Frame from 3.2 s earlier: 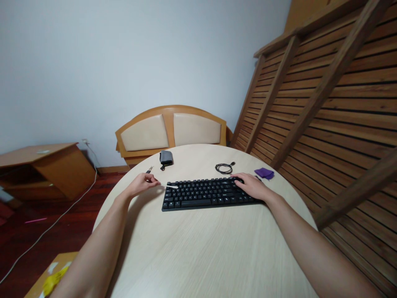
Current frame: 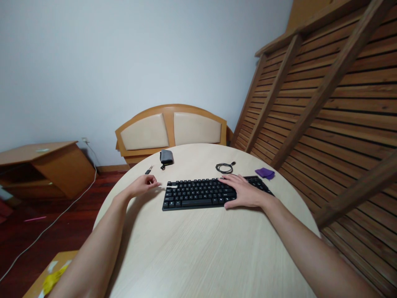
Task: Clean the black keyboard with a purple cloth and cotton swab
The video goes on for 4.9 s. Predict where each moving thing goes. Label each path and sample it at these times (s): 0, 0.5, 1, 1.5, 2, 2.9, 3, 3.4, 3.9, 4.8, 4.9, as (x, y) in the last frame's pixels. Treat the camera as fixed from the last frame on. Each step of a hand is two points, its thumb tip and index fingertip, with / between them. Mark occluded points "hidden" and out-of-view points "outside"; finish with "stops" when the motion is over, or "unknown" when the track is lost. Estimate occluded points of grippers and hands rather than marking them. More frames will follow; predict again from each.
long white cotton swab: (166, 185) (175, 181) (158, 184) (157, 185) (162, 186) (160, 186) (161, 186) (164, 185) (164, 185) (179, 184) (181, 184)
left hand: (162, 184)/(155, 188) (169, 179)/(164, 183) (153, 180)/(149, 184) (153, 181)/(148, 185) (158, 181)/(153, 185) (156, 181)/(151, 185) (158, 181)/(153, 185) (159, 181)/(154, 185) (160, 181)/(155, 185) (167, 185)/(168, 184) (168, 186)/(171, 185)

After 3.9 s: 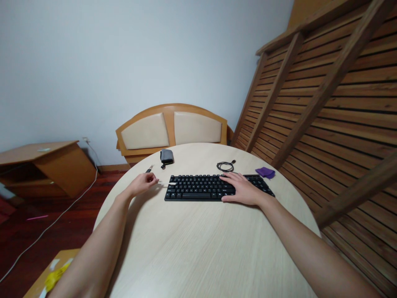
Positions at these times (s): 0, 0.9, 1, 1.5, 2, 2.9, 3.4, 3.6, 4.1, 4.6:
black keyboard: (218, 187) (218, 188) (218, 188) (218, 187) (218, 187) (210, 190) stops
long white cotton swab: (164, 184) (179, 183) (181, 183) (193, 183) (201, 183) (210, 186) (214, 187) (211, 187) (210, 187) (198, 185)
left hand: (160, 180)/(155, 184) (167, 184)/(169, 184) (168, 185)/(171, 184) (175, 185)/(184, 184) (182, 184)/(193, 183) (188, 189)/(201, 187) (193, 191)/(206, 188) (190, 189)/(203, 186) (187, 189)/(201, 186) (177, 185)/(188, 185)

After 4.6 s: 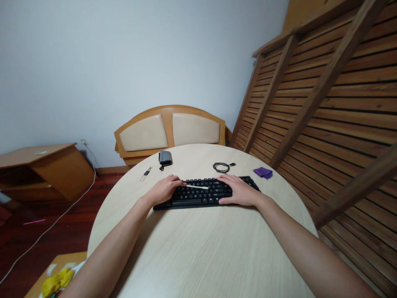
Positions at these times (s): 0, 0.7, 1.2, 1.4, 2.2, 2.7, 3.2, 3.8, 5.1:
long white cotton swab: (196, 186) (182, 184) (169, 184) (167, 184) (152, 186) (157, 188) (166, 189) (179, 189) (192, 190)
left hand: (175, 186)/(187, 186) (165, 184)/(172, 184) (160, 180)/(159, 183) (160, 180)/(156, 182) (148, 181)/(145, 184) (155, 183)/(151, 184) (163, 184)/(158, 187) (172, 186)/(168, 187) (182, 189)/(181, 191)

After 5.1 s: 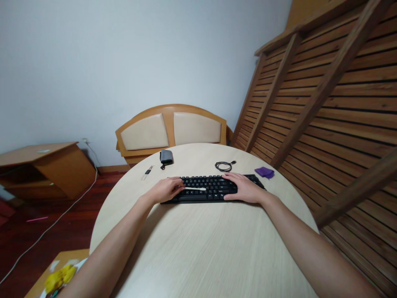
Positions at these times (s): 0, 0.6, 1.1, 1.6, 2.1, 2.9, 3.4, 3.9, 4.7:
long white cotton swab: (194, 189) (199, 188) (215, 189) (219, 190) (208, 188) (197, 187) (219, 192) (222, 194) (199, 192)
left hand: (183, 188)/(182, 190) (183, 188)/(191, 190) (196, 194)/(207, 189) (198, 194)/(209, 189) (189, 189)/(199, 186) (182, 188)/(187, 187) (199, 196)/(210, 191) (203, 197)/(213, 193) (187, 192)/(188, 193)

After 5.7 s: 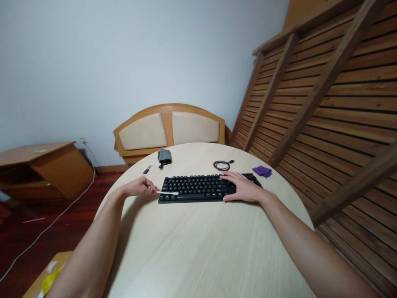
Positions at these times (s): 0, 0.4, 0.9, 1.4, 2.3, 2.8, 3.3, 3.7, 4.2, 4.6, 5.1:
long white cotton swab: (166, 192) (159, 194) (153, 194) (153, 194) (174, 191) (173, 191) (193, 191) (206, 191) (218, 192) (219, 193) (219, 199)
left hand: (155, 194)/(155, 196) (151, 194)/(150, 195) (148, 193)/(145, 194) (148, 193)/(144, 194) (166, 190)/(161, 192) (165, 190)/(161, 192) (183, 190)/(184, 191) (190, 193)/(197, 191) (199, 197)/(209, 192) (200, 198)/(211, 192) (198, 198)/(210, 195)

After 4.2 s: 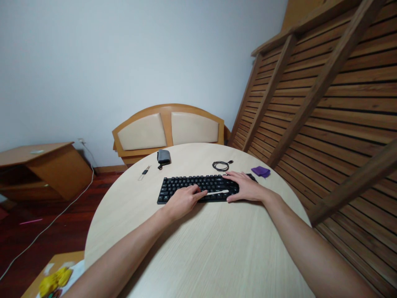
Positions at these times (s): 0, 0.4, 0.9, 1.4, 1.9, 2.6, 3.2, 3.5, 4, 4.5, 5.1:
black keyboard: (208, 188) (208, 188) (208, 188) (208, 188) (208, 188) (209, 188) (199, 189) stops
long white cotton swab: (216, 192) (218, 193) (218, 199) (202, 196) (183, 195) (169, 190) (199, 173) (209, 174) (227, 166) (225, 176) (225, 180)
left hand: (198, 198)/(208, 192) (199, 199)/(209, 193) (197, 199)/(209, 196) (183, 192)/(194, 191) (173, 188)/(176, 188) (160, 182)/(160, 186) (188, 179)/(190, 179) (199, 188)/(202, 186) (203, 199)/(202, 182) (202, 200)/(198, 181) (203, 198)/(197, 180)
right hand: (228, 202)/(222, 177) (227, 200)/(222, 177) (230, 177)/(223, 177) (230, 177)/(222, 177) (230, 177)/(222, 177) (235, 170)/(234, 177) (215, 177)/(212, 181) (208, 178)/(206, 183) (228, 168)/(225, 169) (230, 178)/(226, 178) (226, 181)/(222, 182)

